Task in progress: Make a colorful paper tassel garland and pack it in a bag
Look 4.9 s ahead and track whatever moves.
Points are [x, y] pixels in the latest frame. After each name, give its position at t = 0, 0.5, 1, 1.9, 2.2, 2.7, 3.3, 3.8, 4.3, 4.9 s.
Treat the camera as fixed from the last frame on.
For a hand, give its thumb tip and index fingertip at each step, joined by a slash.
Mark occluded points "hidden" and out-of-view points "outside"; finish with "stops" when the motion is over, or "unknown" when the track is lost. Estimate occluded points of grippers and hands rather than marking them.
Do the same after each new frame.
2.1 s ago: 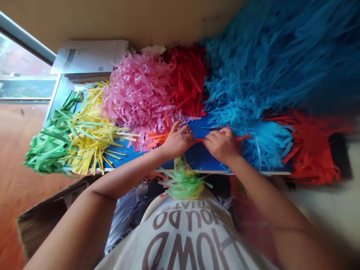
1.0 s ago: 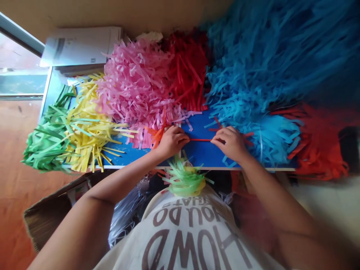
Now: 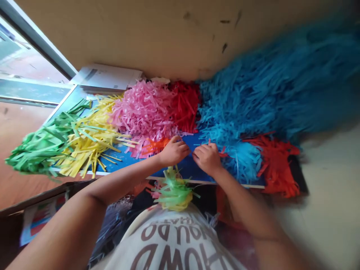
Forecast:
orange paper tassel: [188, 151] [202, 176] [185, 170] [181, 160] [170, 149] [167, 165] [185, 166] [181, 169] [183, 166] [184, 169]
thin white string: [237, 163] [237, 163] [237, 163] [237, 163] [229, 158] [217, 150] [236, 169] stops
left hand: [190, 151]/[189, 153] [193, 156]/[194, 154] [191, 155]/[195, 153] [188, 146]/[189, 145] [173, 131]/[173, 135] [179, 143]/[180, 145] [194, 157]/[197, 157] [193, 159]/[195, 159] [193, 160]/[193, 160] [193, 162]/[194, 162]
right hand: [194, 152]/[195, 157] [196, 158]/[196, 158] [192, 151]/[197, 152] [188, 141]/[191, 143] [203, 127]/[201, 126] [204, 135]/[202, 134] [202, 156]/[203, 153] [197, 157]/[199, 155] [196, 160]/[198, 158] [195, 163]/[197, 160]

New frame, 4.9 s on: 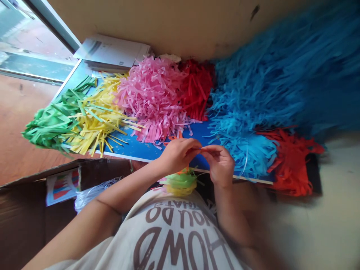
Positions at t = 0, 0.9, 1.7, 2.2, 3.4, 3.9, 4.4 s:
orange paper tassel: [190, 156] [188, 162] [191, 162] [188, 163] [195, 159] [196, 161] [196, 162]
thin white string: [245, 161] [250, 162] [253, 157] [251, 155] [247, 156] stops
left hand: [200, 150]/[201, 150] [205, 151]/[206, 153] [213, 148]/[212, 149] [210, 148]/[210, 149] [211, 152]/[210, 154] stops
right hand: [203, 151]/[205, 148] [209, 152]/[210, 150] [215, 149]/[216, 148] [213, 149]/[213, 147] [214, 153]/[215, 151] stops

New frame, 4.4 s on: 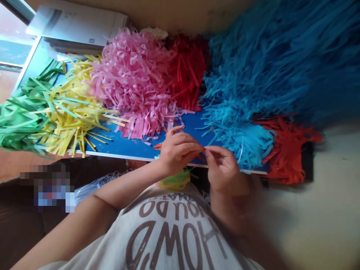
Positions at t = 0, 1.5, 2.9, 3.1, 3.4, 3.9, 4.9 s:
orange paper tassel: [188, 157] [189, 159] [193, 193] [199, 177] stops
blue paper tassel: hidden hidden hidden hidden hidden [208, 59] [227, 51]
thin white string: [241, 152] [243, 167] [247, 188] [247, 192] [231, 171] [228, 146] [239, 145]
left hand: [201, 150]/[202, 151] [203, 143]/[196, 141] [211, 171]/[213, 164] [217, 94]/[216, 87] [211, 54]/[210, 55] [213, 30]/[205, 45] [237, 42]/[239, 44]
right hand: [206, 151]/[207, 149] [256, 138]/[254, 142] unknown

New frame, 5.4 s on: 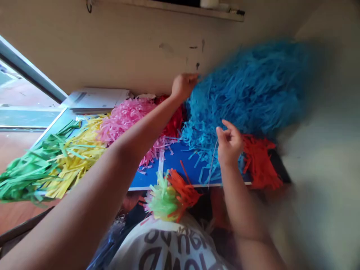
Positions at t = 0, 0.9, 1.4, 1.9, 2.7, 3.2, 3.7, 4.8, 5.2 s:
blue paper tassel: [186, 130] [178, 194] [175, 191] [174, 193] [174, 197] [178, 210] hidden [172, 194] [172, 194]
thin white string: [212, 165] [201, 202] [196, 203] [197, 207] [199, 210] [221, 200] [243, 191] hidden [254, 161]
right hand: [216, 128]/[219, 121] [190, 176]/[189, 176] [188, 171]/[186, 169] [180, 177]/[182, 166] [180, 180]/[181, 169] unknown

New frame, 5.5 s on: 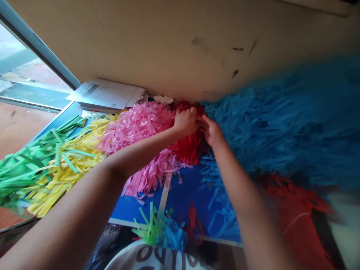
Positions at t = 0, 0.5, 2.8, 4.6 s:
red fringed paper strip: [191, 127] [185, 115] [165, 142] [191, 190]
left hand: [197, 121]/[193, 113] [178, 94]/[177, 94] [174, 135]/[168, 132] [179, 205]/[187, 200]
right hand: [203, 115]/[198, 119] [182, 131]/[187, 131] [169, 125]/[172, 130] unknown

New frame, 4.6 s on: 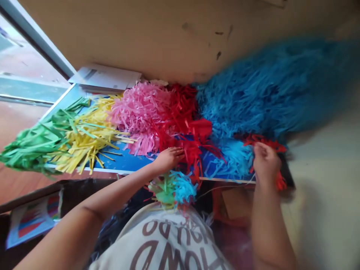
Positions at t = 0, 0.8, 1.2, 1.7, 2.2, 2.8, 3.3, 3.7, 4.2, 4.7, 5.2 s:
red fringed paper piece: [200, 129] [193, 100] [197, 115] stops
left hand: [180, 160]/[186, 157] [182, 161]/[185, 158] [184, 161]/[187, 157] [185, 165]/[189, 161] [177, 156]/[179, 156] [179, 147]/[175, 149] [183, 149]/[183, 150] [182, 155]/[182, 153] [179, 152]/[179, 154] [177, 153]/[176, 155] [178, 152]/[174, 155]

